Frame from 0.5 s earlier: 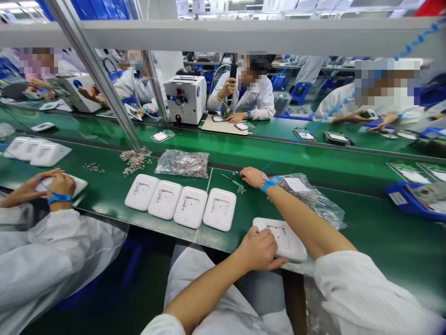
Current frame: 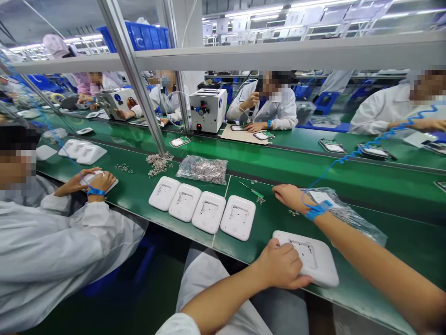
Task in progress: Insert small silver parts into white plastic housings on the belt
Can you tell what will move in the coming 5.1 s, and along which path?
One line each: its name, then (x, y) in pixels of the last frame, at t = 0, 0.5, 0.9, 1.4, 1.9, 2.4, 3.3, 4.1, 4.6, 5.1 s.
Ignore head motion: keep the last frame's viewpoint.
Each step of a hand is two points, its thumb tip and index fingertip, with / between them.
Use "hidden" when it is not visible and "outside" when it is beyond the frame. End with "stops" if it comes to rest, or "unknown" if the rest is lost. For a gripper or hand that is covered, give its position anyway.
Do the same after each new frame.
white plastic housing: (306, 258) (307, 257) (303, 252) (304, 253) (300, 251) (304, 252) (305, 252) (306, 264) (292, 253) (280, 244)
left hand: (311, 281)/(293, 265) (313, 281)/(297, 266) (311, 274)/(302, 266) (314, 281)/(301, 266) (315, 280)/(302, 263) (316, 282)/(301, 265) (319, 283)/(301, 266) (317, 270)/(299, 259) unknown
right hand: (276, 193)/(273, 195) (302, 233)/(298, 236) (302, 239)/(302, 242) (307, 240)/(308, 243) (308, 248)/(305, 252) (354, 256)/(354, 256) (351, 261)/(354, 264) unknown

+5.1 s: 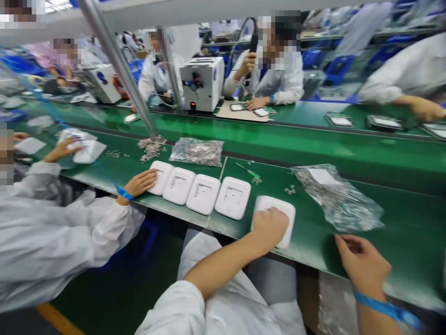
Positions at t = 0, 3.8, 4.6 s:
white plastic housing: (274, 221) (210, 190) (210, 190)
white plastic housing: hidden (295, 229) (267, 220)
left hand: (281, 218)/(279, 220) (266, 242)/(266, 225) (269, 248)/(264, 228)
right hand: (338, 229)/(341, 236) (274, 221)/(277, 210) (253, 161)/(250, 162)

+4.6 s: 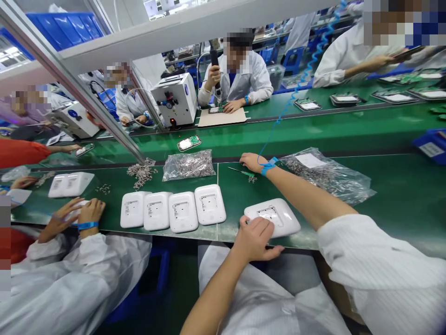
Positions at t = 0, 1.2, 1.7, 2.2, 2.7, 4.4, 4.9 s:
white plastic housing: (272, 219) (269, 218) (268, 218) (269, 218) (269, 218) (270, 213) (245, 206)
left hand: (282, 246)/(272, 227) (279, 238)/(274, 225) (279, 239)/(274, 227) (281, 243)/(276, 228) (281, 242)/(276, 228) (277, 211)/(266, 214) (244, 200)/(243, 201)
right hand: (243, 163)/(240, 164) (270, 211)/(270, 214) (272, 208)/(274, 212) (269, 205)/(272, 208) (271, 206)/(271, 211) unknown

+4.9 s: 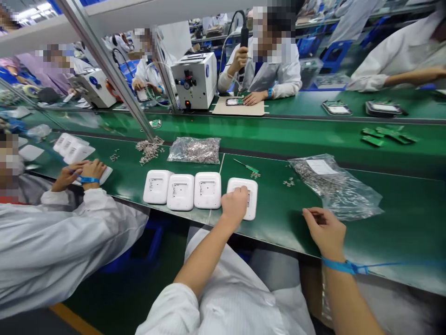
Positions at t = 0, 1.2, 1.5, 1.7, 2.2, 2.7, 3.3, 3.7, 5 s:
white plastic housing: hidden (286, 218) (286, 215) (290, 218) (288, 220) (289, 221) (292, 216) (288, 215) (297, 224)
left hand: (242, 192)/(241, 194) (296, 260)/(295, 239) (298, 256)/(295, 226) (297, 253)/(293, 226) (297, 255)/(291, 231) (298, 254)/(291, 228) (296, 248)/(294, 225) (296, 249)/(294, 225) (303, 227)/(296, 222)
right hand: (307, 210)/(309, 211) (290, 206)/(287, 201) (288, 168)/(285, 166) (295, 163)/(290, 160) (283, 165)/(277, 168) (285, 197)/(284, 198) (288, 204)/(288, 206) (293, 205)/(292, 208) unknown

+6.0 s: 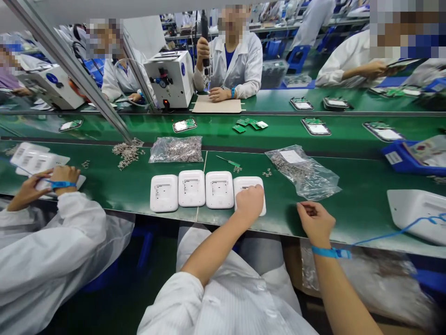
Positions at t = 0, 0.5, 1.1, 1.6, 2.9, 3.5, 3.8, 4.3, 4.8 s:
white plastic housing: (245, 201) (228, 195) (218, 191) stops
white plastic housing: (420, 216) (420, 216) (425, 210) (395, 209) (273, 216) (269, 205) stops
right hand: (299, 204)/(300, 204) (299, 205)/(301, 205) (394, 210)/(399, 210) (365, 206)/(378, 203) (275, 162)/(271, 160) (284, 200)/(278, 203) (277, 197)/(276, 200) (275, 196)/(276, 202) (280, 199)/(277, 200)

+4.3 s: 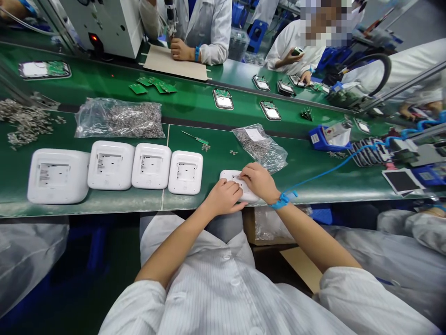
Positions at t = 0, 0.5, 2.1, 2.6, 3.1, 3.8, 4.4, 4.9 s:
white plastic housing: (240, 184) (239, 184) (218, 180) (198, 181) (165, 172) stops
left hand: (245, 203)/(240, 194) (247, 202)/(241, 194) (250, 208)/(232, 182) (232, 198)/(211, 179) (193, 175)/(170, 170) (217, 152)/(218, 151) (227, 157)/(224, 153) (233, 164)/(232, 162)

